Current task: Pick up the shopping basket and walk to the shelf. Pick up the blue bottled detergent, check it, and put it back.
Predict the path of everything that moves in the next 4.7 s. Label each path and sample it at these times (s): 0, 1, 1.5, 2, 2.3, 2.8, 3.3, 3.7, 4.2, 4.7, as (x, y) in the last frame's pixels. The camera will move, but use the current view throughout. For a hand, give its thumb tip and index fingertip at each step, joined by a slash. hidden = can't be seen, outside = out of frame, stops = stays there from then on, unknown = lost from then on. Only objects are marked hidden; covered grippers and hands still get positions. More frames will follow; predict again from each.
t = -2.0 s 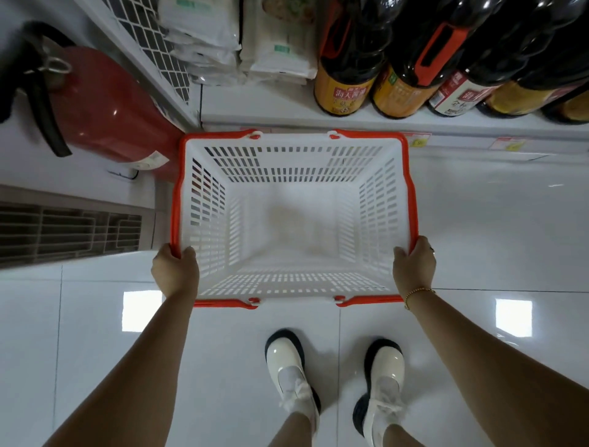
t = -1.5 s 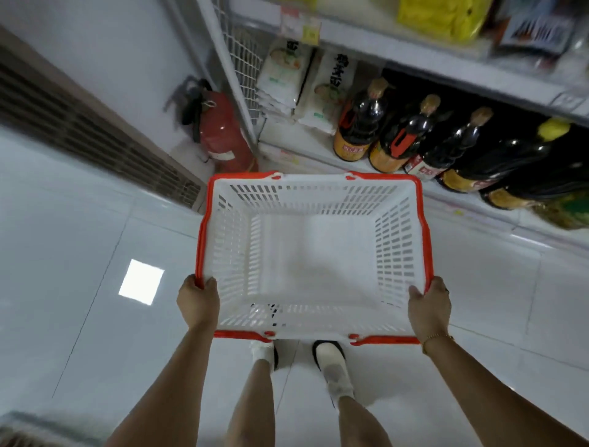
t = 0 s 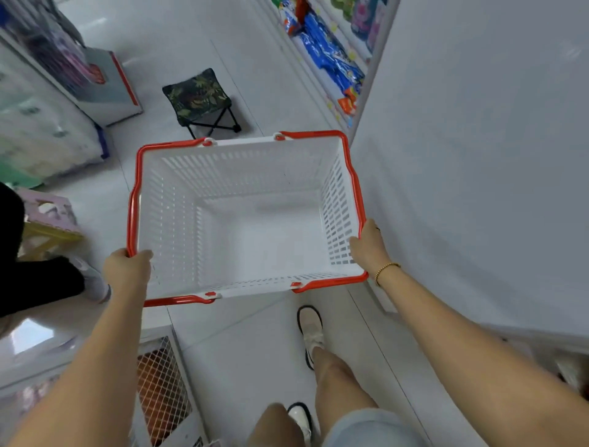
white shopping basket with red handles: (248, 219) (213, 63) (228, 23) outside outside (258, 24) (270, 63) (272, 100) (291, 117) (296, 114)
left hand: (149, 253)/(146, 256) (105, 34)/(102, 31) outside outside outside outside outside (240, 33)/(241, 35) (256, 48)/(258, 49) (264, 47)/(268, 38)
right hand: (358, 238)/(355, 229) (278, 58)/(282, 53) (281, 6)/(283, 4) outside outside outside/(265, 2) (279, 50)/(284, 54) (278, 88)/(282, 90) (288, 106)/(293, 107) (289, 104)/(298, 103)

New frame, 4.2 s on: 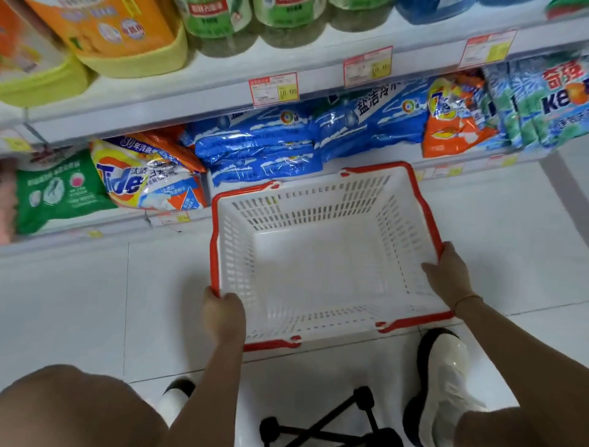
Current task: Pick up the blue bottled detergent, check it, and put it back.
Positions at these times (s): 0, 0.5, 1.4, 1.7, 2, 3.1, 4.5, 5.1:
white shopping basket with red handles: (327, 258) (317, 249) (333, 204) stops
left hand: (227, 300)/(225, 293) (242, 279)/(225, 258) outside outside outside outside unknown
right hand: (428, 266)/(433, 256) (429, 262)/(434, 241) outside outside outside outside outside outside

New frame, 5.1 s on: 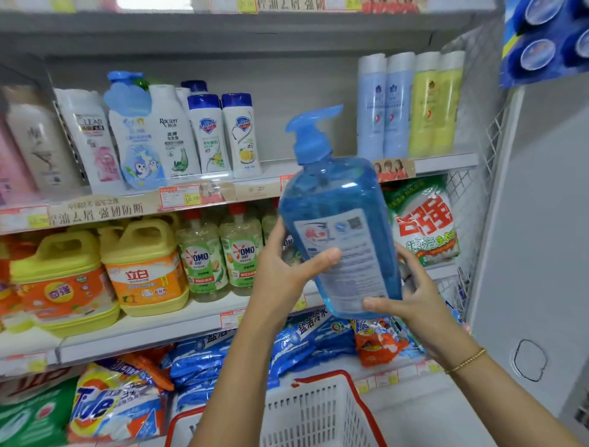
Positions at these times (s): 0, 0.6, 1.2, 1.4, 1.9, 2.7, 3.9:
blue pump bottle of detergent: (342, 235) (338, 250) (359, 277) (353, 259) (366, 266) (423, 386) (417, 426)
left hand: (350, 260)/(314, 214) (362, 242)/(314, 213) (375, 269)/(351, 246) (350, 226)/(353, 236) (380, 255)/(354, 236) (382, 349)/(384, 334) (309, 300)/(303, 280)
right hand: (357, 310)/(377, 243) (324, 326)/(366, 247) (390, 293)/(356, 279) (408, 266)/(368, 262) (396, 224)/(383, 239) (411, 373)/(436, 351) (385, 288)/(391, 279)

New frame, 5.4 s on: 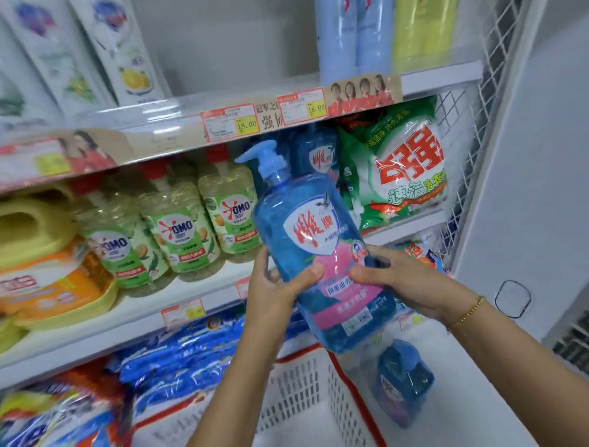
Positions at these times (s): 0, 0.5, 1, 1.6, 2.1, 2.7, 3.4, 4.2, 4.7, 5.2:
blue pump bottle of detergent: (322, 258) (252, 274) (155, 182) (206, 203) (231, 180) (247, 218) (246, 194) (313, 235) (432, 296) (489, 333)
left hand: (335, 274)/(298, 238) (243, 301)/(203, 256) outside/(84, 131) (119, 186)/(75, 131) (161, 202)/(156, 161) (266, 257)/(164, 188) (272, 225)/(136, 140) (321, 240)/(259, 174) (493, 349)/(399, 247) (470, 349)/(446, 301)
right hand: (347, 274)/(331, 258) (322, 334)/(329, 241) (227, 363)/(291, 191) (268, 391)/(303, 209) (302, 303)/(325, 190) (305, 272)/(305, 219) (308, 292)/(300, 215) (375, 136)/(361, 198) (418, 279)/(464, 226) (474, 321)/(516, 295)

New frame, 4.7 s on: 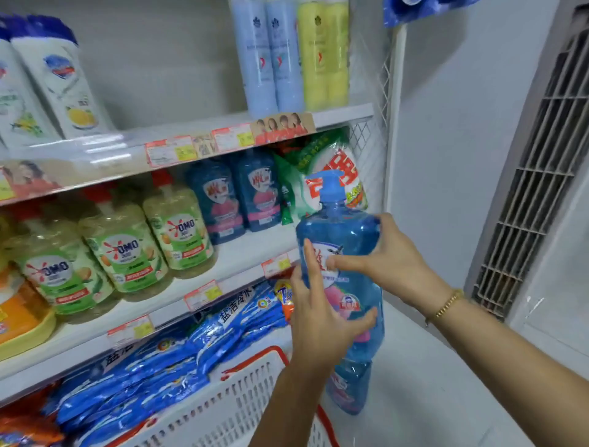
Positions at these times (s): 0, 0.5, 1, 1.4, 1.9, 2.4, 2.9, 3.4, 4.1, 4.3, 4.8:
blue pump bottle of detergent: (350, 385) (350, 385) (352, 360) (351, 367) stops
blue pump bottle of detergent: (341, 277) (404, 314) (374, 344) (380, 354) stops
blue pump bottle of detergent: (259, 189) (259, 189) (259, 189) (259, 189) (259, 189) (258, 187) (256, 192) (254, 199) (275, 232) (288, 273) (283, 226)
left hand: (380, 307)/(305, 238) (387, 324)/(368, 289) (357, 343)/(345, 328) (358, 339)/(341, 325) (255, 260)/(246, 245) (239, 284)/(231, 265) (242, 277)/(230, 269) (245, 279)/(232, 269) (276, 232)/(262, 224) (293, 278)/(267, 258) (300, 269)/(249, 211)
right hand: (323, 262)/(356, 221) (388, 301)/(416, 276) (364, 343)/(382, 319) (374, 363)/(391, 337) (343, 245)/(347, 228) (247, 198)/(265, 188) (248, 215)/(271, 196) (249, 208)/(253, 208) (284, 248)/(271, 242) (298, 295)/(285, 276) (303, 289)/(284, 250)

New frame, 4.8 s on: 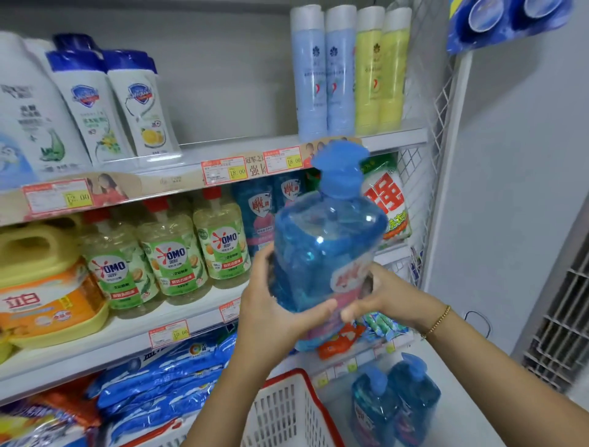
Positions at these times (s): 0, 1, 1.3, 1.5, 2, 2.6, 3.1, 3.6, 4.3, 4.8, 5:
blue pump bottle of detergent: (327, 258) (292, 242) (274, 234) (284, 236) (281, 237) (281, 254) (263, 237) (348, 284) (489, 356) (481, 410) (462, 407)
left hand: (341, 307)/(294, 240) (286, 246)/(268, 214) (278, 234)/(236, 211) (284, 257)/(250, 225) (292, 232)/(232, 195) (300, 289)/(268, 236) (248, 241)/(273, 214) (374, 290)/(370, 273) (516, 410)/(451, 322) (432, 396)/(429, 362) (423, 396)/(426, 357)
right hand: (340, 324)/(325, 281) (324, 321)/(323, 256) (291, 324)/(329, 244) (305, 314)/(333, 245) (290, 322)/(315, 246) (313, 310)/(288, 280) (372, 264)/(337, 261) (343, 210)/(359, 234) (475, 347)/(504, 322) (466, 403)/(498, 393) (450, 403)/(479, 392)

